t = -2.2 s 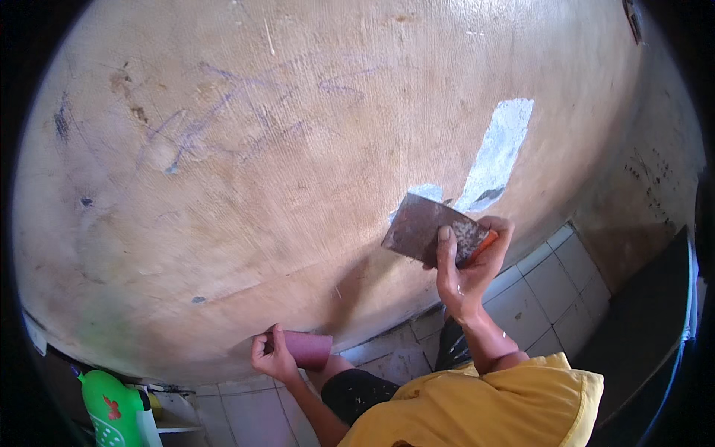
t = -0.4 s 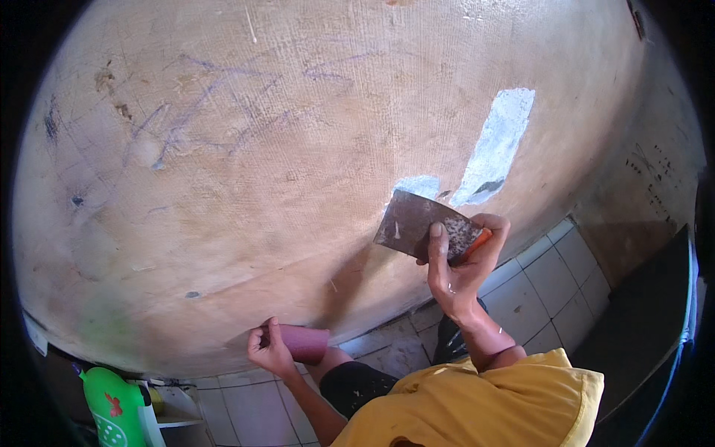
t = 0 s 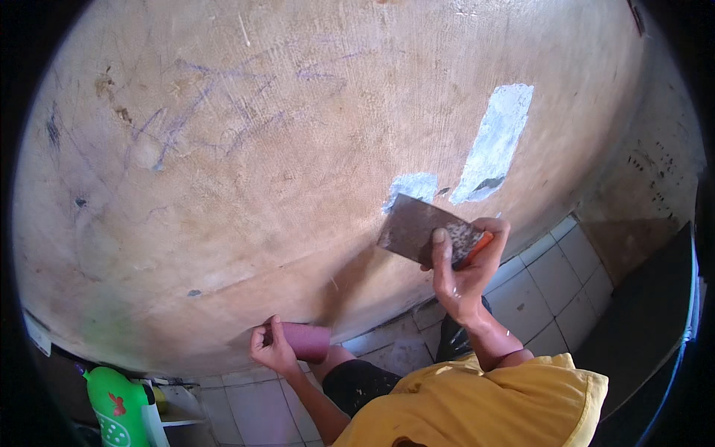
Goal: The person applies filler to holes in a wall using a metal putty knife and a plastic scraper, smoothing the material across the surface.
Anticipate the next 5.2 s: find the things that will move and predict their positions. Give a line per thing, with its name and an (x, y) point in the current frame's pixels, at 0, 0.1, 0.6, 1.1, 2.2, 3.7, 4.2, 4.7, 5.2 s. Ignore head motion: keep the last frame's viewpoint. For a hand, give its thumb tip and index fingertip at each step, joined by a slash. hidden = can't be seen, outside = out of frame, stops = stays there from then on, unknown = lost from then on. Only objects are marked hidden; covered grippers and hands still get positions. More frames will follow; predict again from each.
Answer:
metal putty knife with orange handle: (430, 232) (420, 227) (428, 229) (435, 225) (433, 232) (462, 245) (600, 225) (624, 222) (628, 215)
dark red sandpaper sheet: (303, 342) (302, 341) (304, 341) (305, 340) (306, 341) (301, 349) (229, 395) (188, 416) (221, 428)
left hand: (272, 317)/(276, 330) (271, 316)/(274, 329) (273, 317)/(276, 328) (275, 316)/(278, 329) (275, 318)/(277, 326) (278, 322)/(277, 334) (183, 405)/(159, 393) outside/(104, 422) outside/(124, 436)
right hand: (432, 235)/(464, 225) (430, 230)/(460, 220) (434, 231)/(467, 219) (435, 228)/(463, 216) (436, 236)/(472, 221) (469, 239)/(490, 224) (615, 221)/(636, 215) (639, 218)/(663, 222) (643, 211)/(670, 216)

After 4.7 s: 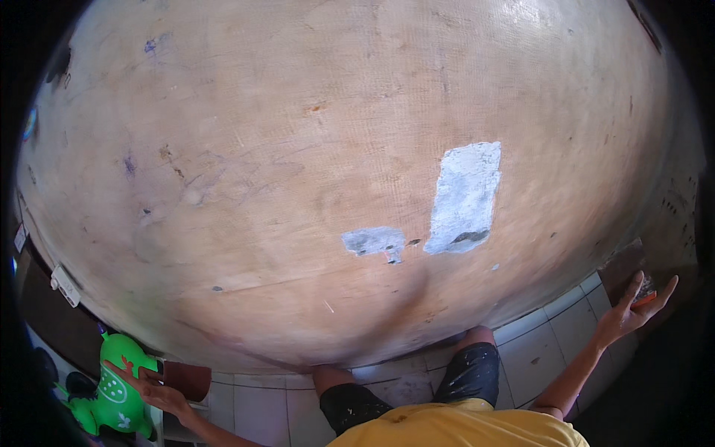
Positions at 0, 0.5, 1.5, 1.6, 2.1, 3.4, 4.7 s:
metal putty knife with orange handle: (628, 278) (629, 271) (473, 273) (448, 277) (413, 246) (413, 240) (402, 250)
dark red sandpaper sheet: (185, 380) (206, 392) (377, 404) (397, 401) (392, 399) (382, 403) (379, 398)
left hand: (143, 391)/(110, 362) (152, 408)/(124, 372) (387, 375)/(380, 365) (412, 400)/(407, 389) (402, 397)/(396, 390) (394, 400)/(388, 394) (392, 396)/(388, 389)
right hand: (645, 274)/(674, 276) (647, 266)/(679, 269) (488, 269)/(510, 252) (453, 270)/(487, 256) (402, 241)/(434, 232) (404, 229)/(439, 223) (408, 241)/(432, 243)

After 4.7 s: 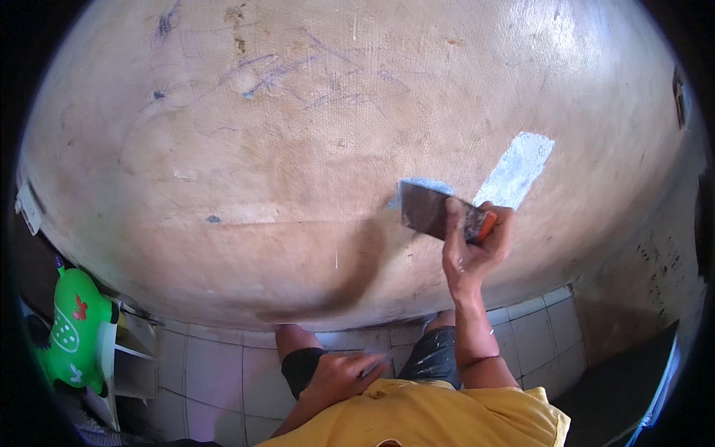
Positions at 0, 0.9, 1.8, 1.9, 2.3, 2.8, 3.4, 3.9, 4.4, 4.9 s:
metal putty knife with orange handle: (444, 213) (444, 218) (414, 230) (449, 225) (420, 234) (438, 230) stops
dark red sandpaper sheet: (369, 369) (366, 370) (361, 364) (360, 366) (363, 357) (379, 343) (387, 335) (352, 359) (372, 369) (376, 366)
left hand: (383, 368)/(379, 361) (380, 367)/(377, 359) (378, 362)/(373, 354) (375, 363)/(371, 355) (380, 354)/(376, 343) (401, 304)/(377, 255) (416, 296)/(398, 245) (361, 322)/(347, 297) (358, 346)/(375, 353) (362, 345)/(375, 350)
right hand: (452, 205)/(475, 213) (451, 208)/(474, 226) (431, 219)/(456, 231) (457, 215)/(479, 231) (417, 230)/(440, 230) (446, 226)/(471, 227) (442, 229)/(470, 226) (428, 231)/(459, 227) (442, 223)/(473, 221) (439, 224)/(470, 220)

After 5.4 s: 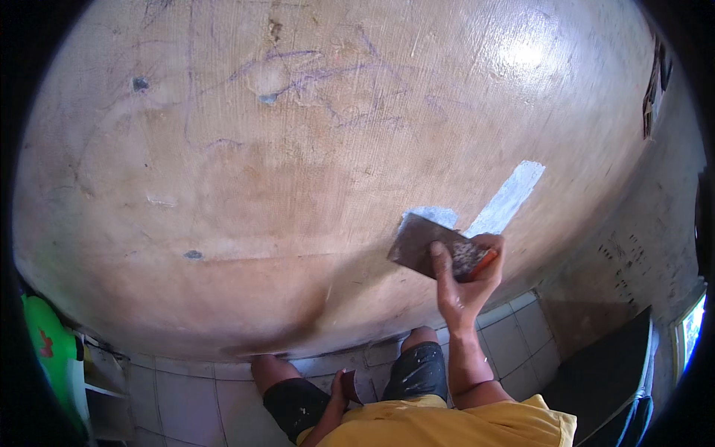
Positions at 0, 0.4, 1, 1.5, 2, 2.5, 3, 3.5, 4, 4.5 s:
metal putty knife with orange handle: (437, 249) (431, 247) (431, 247) (420, 241) (436, 249) (430, 248) (424, 244) (436, 245) (431, 254) (432, 258)
right hand: (434, 249)/(466, 243) (432, 243)/(465, 236) (438, 242)/(471, 240) (418, 239)/(454, 230) (433, 245)/(466, 242) (428, 244)/(459, 241) (422, 237)/(453, 231) (432, 238)/(460, 233) (430, 250)/(457, 242) (431, 252)/(459, 246)

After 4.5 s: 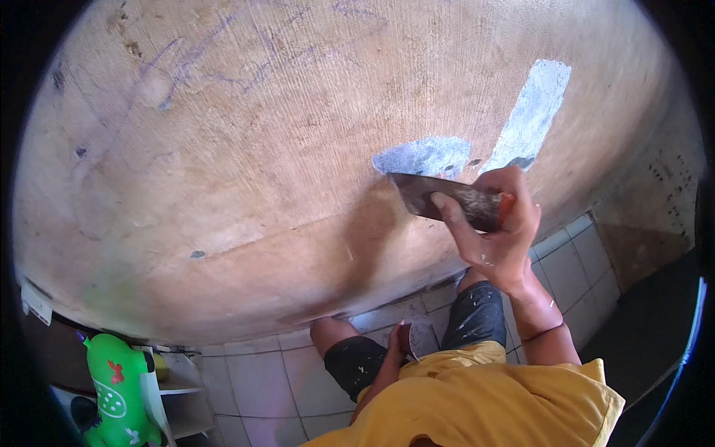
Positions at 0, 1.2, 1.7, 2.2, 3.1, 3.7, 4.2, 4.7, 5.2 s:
metal putty knife with orange handle: (449, 201) (428, 274) (521, 195) (459, 167) (466, 169) (459, 160) (463, 161) (474, 176) (455, 174)
dark red sandpaper sheet: (417, 340) (409, 340) (371, 338) (300, 305) (223, 270) stops
left hand: (400, 322)/(410, 324) (387, 323)/(394, 328) (364, 298)/(351, 302) (267, 267)/(247, 236) (171, 250)/(152, 250) (170, 252)/(156, 249) stops
right hand: (448, 193)/(478, 183) (429, 277)/(435, 264) (522, 195)/(519, 183) (469, 171)/(460, 158) (473, 168)/(462, 156) (455, 165)/(442, 149) (476, 170)/(459, 152) (468, 172)/(453, 158) (465, 168)/(451, 153)

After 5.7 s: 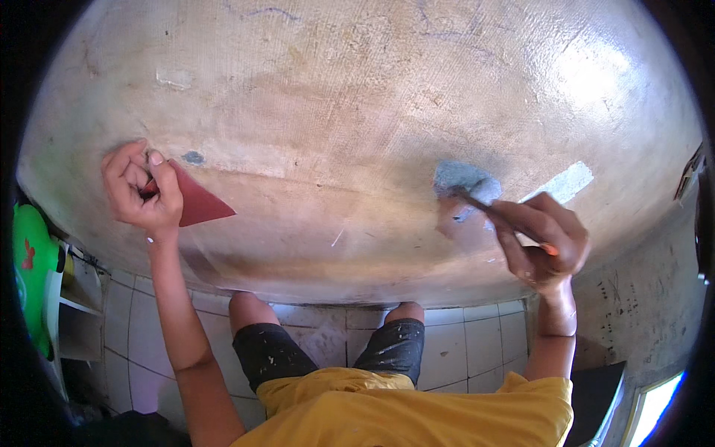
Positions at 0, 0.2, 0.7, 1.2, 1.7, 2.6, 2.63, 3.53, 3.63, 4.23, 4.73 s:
metal putty knife with orange handle: (500, 219) (498, 211) (496, 208) (503, 214) (499, 220) (452, 269) (449, 273) (437, 305) (439, 302) (545, 284) (531, 260)
dark red sandpaper sheet: (198, 199) (198, 200) (196, 198) (198, 200) (198, 198) (194, 203) (192, 204) (389, 278) (377, 274) (320, 190) (309, 191)
left hand: (148, 147)/(136, 136) (153, 149)/(138, 137) (148, 147)/(138, 136) (150, 146)/(138, 134) (151, 149)/(139, 137) (146, 152)/(135, 140) (147, 152)/(135, 139) (386, 247)/(404, 243) (375, 245)/(380, 244) (318, 129)/(281, 127) (301, 115)/(278, 108)
right hand: (495, 219)/(499, 203) (501, 212)/(505, 196) (496, 212)/(502, 194) (494, 220)/(499, 201) (500, 212)/(502, 202) (451, 266)/(456, 264) (452, 271)/(455, 271) (446, 306)/(443, 301) (450, 305)/(447, 296) (538, 284)/(553, 276) (523, 257)/(542, 256)

